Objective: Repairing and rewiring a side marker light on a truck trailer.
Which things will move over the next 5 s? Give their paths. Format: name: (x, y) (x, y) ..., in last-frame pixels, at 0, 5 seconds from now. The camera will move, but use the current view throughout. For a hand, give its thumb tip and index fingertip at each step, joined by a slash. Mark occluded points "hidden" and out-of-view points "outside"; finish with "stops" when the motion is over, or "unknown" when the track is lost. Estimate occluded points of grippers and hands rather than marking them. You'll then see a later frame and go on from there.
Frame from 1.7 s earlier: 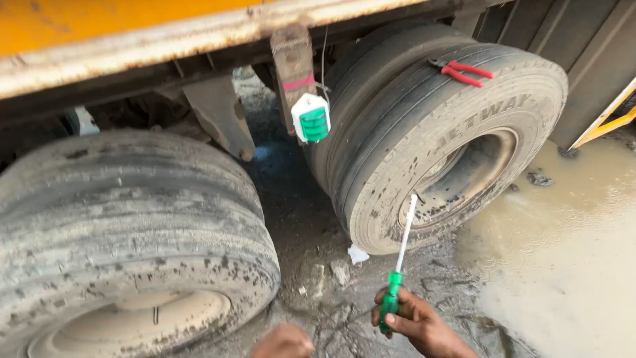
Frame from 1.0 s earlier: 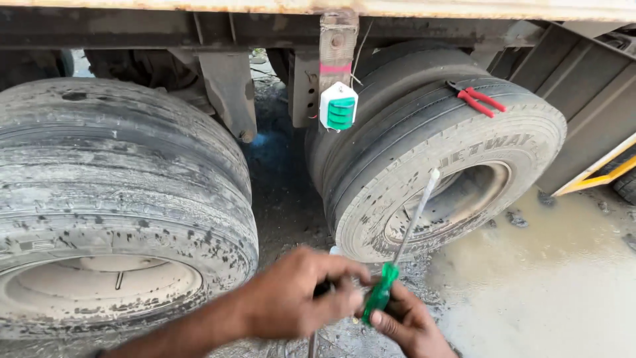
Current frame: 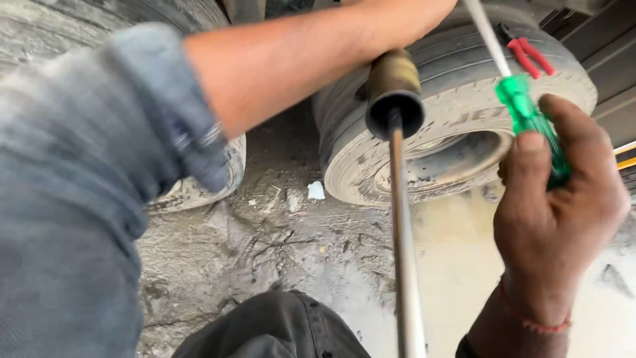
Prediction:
left hand: (428, 14)/(399, 5) (372, 146)/(351, 117)

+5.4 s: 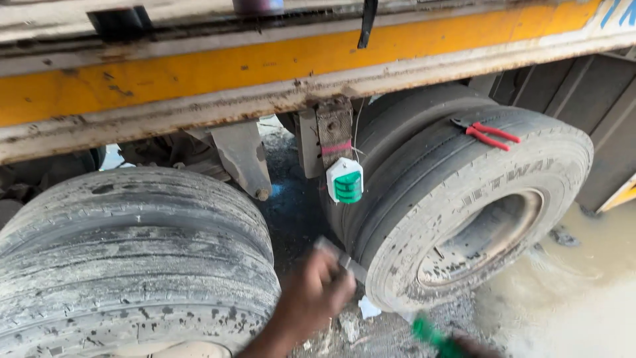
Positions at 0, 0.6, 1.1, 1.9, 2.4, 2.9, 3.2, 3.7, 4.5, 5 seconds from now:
green-handled screwdriver: (412, 320) (449, 215) (440, 229) (419, 236) (416, 229) (423, 214) (427, 217) (426, 217) (433, 211) (441, 209)
green and white marker light: (345, 182) (348, 170) (350, 180) (349, 173) (349, 173) (349, 173) (351, 174) (351, 174) (354, 174) (358, 172)
left hand: (349, 266)/(325, 246) (375, 165)/(327, 140) (364, 162)/(331, 149) (377, 175)/(336, 167) (376, 174)/(339, 169) (374, 172)/(342, 169) (375, 172)/(342, 172) (377, 172)/(341, 174) (379, 173)/(343, 174) (381, 169)/(345, 164)
right hand: (473, 347)/(463, 339) (473, 266)/(512, 251) (459, 267)/(499, 262) (432, 269)/(457, 260) (429, 262)/(452, 253) (434, 247)/(447, 226) (443, 255)/(451, 224) (442, 244)/(476, 249) (434, 225)/(473, 241) (444, 219)/(468, 220)

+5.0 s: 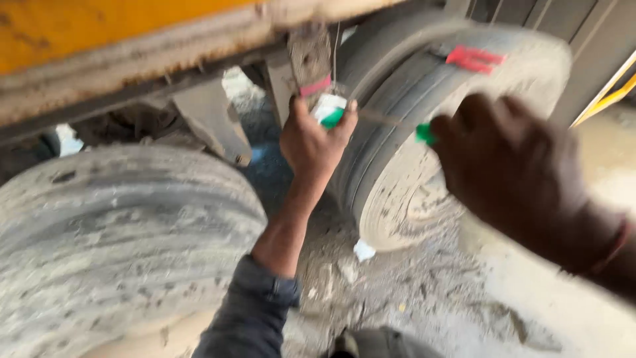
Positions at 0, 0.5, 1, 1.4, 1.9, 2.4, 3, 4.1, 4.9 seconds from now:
green-handled screwdriver: (421, 131) (408, 128) (412, 136) (411, 132) (410, 129) (408, 126) (410, 130) (412, 142) (410, 146)
right hand: (425, 141)/(450, 138) (431, 143)/(430, 126) (425, 152)/(447, 147) (415, 147)/(455, 156) (417, 140)/(438, 148) (427, 133)/(436, 133) (431, 143)/(433, 130) (421, 147)/(429, 149) (444, 175)/(422, 140)

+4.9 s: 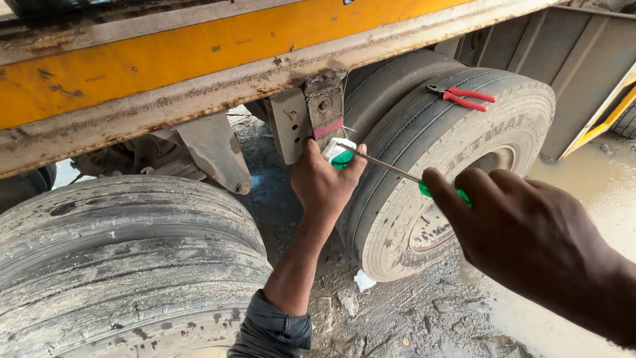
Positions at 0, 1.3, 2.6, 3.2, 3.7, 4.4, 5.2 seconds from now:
right hand: (459, 214)/(434, 179) (441, 204)/(436, 198) (452, 216)/(445, 186) (466, 221)/(431, 183) (449, 223)/(438, 177) (443, 224)/(426, 186) (443, 222)/(440, 187)

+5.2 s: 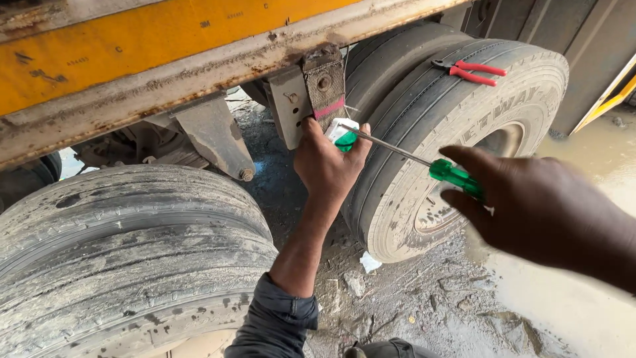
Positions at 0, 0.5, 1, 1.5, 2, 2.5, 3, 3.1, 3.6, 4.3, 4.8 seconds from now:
green-handled screwdriver: (434, 167) (430, 171) (428, 169) (428, 173) (480, 201) (453, 232) (460, 221) (460, 222) (452, 219) (449, 212) (447, 213)
green and white marker light: (343, 135) (343, 136) (340, 135) (341, 135) (340, 144) (338, 145) (346, 148) stops
left hand: (369, 127)/(326, 130) (367, 128)/(325, 129) (367, 126)/(325, 130) (367, 127)/(325, 129) (346, 170)/(308, 143) (351, 167)/(329, 153) (360, 174)/(341, 162) (359, 175)/(340, 163) (359, 177)/(338, 161) (358, 175)/(335, 155) (358, 174)/(340, 158)
right hand: (452, 201)/(449, 165) (449, 199)/(440, 168) (450, 183)/(437, 165) (448, 196)/(434, 168) (507, 236)/(497, 202) (471, 260)/(469, 231) (471, 258)/(468, 214) (472, 259)/(469, 215) (470, 254)/(462, 212) (484, 239)/(449, 208) (485, 243)/(451, 206)

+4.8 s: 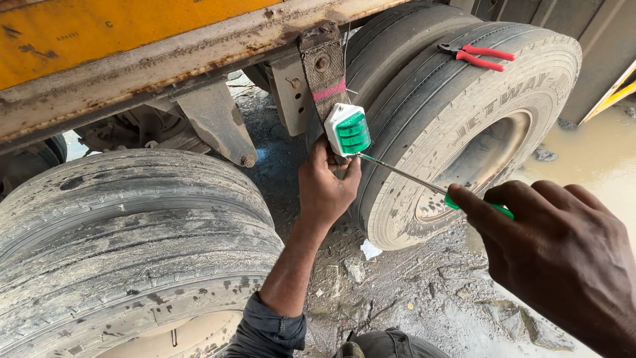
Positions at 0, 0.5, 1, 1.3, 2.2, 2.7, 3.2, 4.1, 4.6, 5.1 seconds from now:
green-handled screwdriver: (448, 197) (437, 198) (442, 192) (443, 193) (439, 194) (444, 197) (445, 183) (450, 185) (450, 180) (451, 176)
left hand: (359, 158)/(340, 140) (364, 133)/(348, 151) (362, 133)/(350, 147) (363, 134)/(353, 150) (363, 135)/(353, 149) (362, 137)/(353, 158) (364, 135)/(355, 152) stops
right hand: (486, 228)/(453, 190) (473, 234)/(441, 190) (461, 207)/(457, 198) (458, 221)/(468, 195) (442, 213)/(469, 211) (451, 215)/(479, 208) (449, 201)/(489, 215) (461, 206)/(488, 201) (464, 187)/(485, 191) (459, 192)/(485, 180)

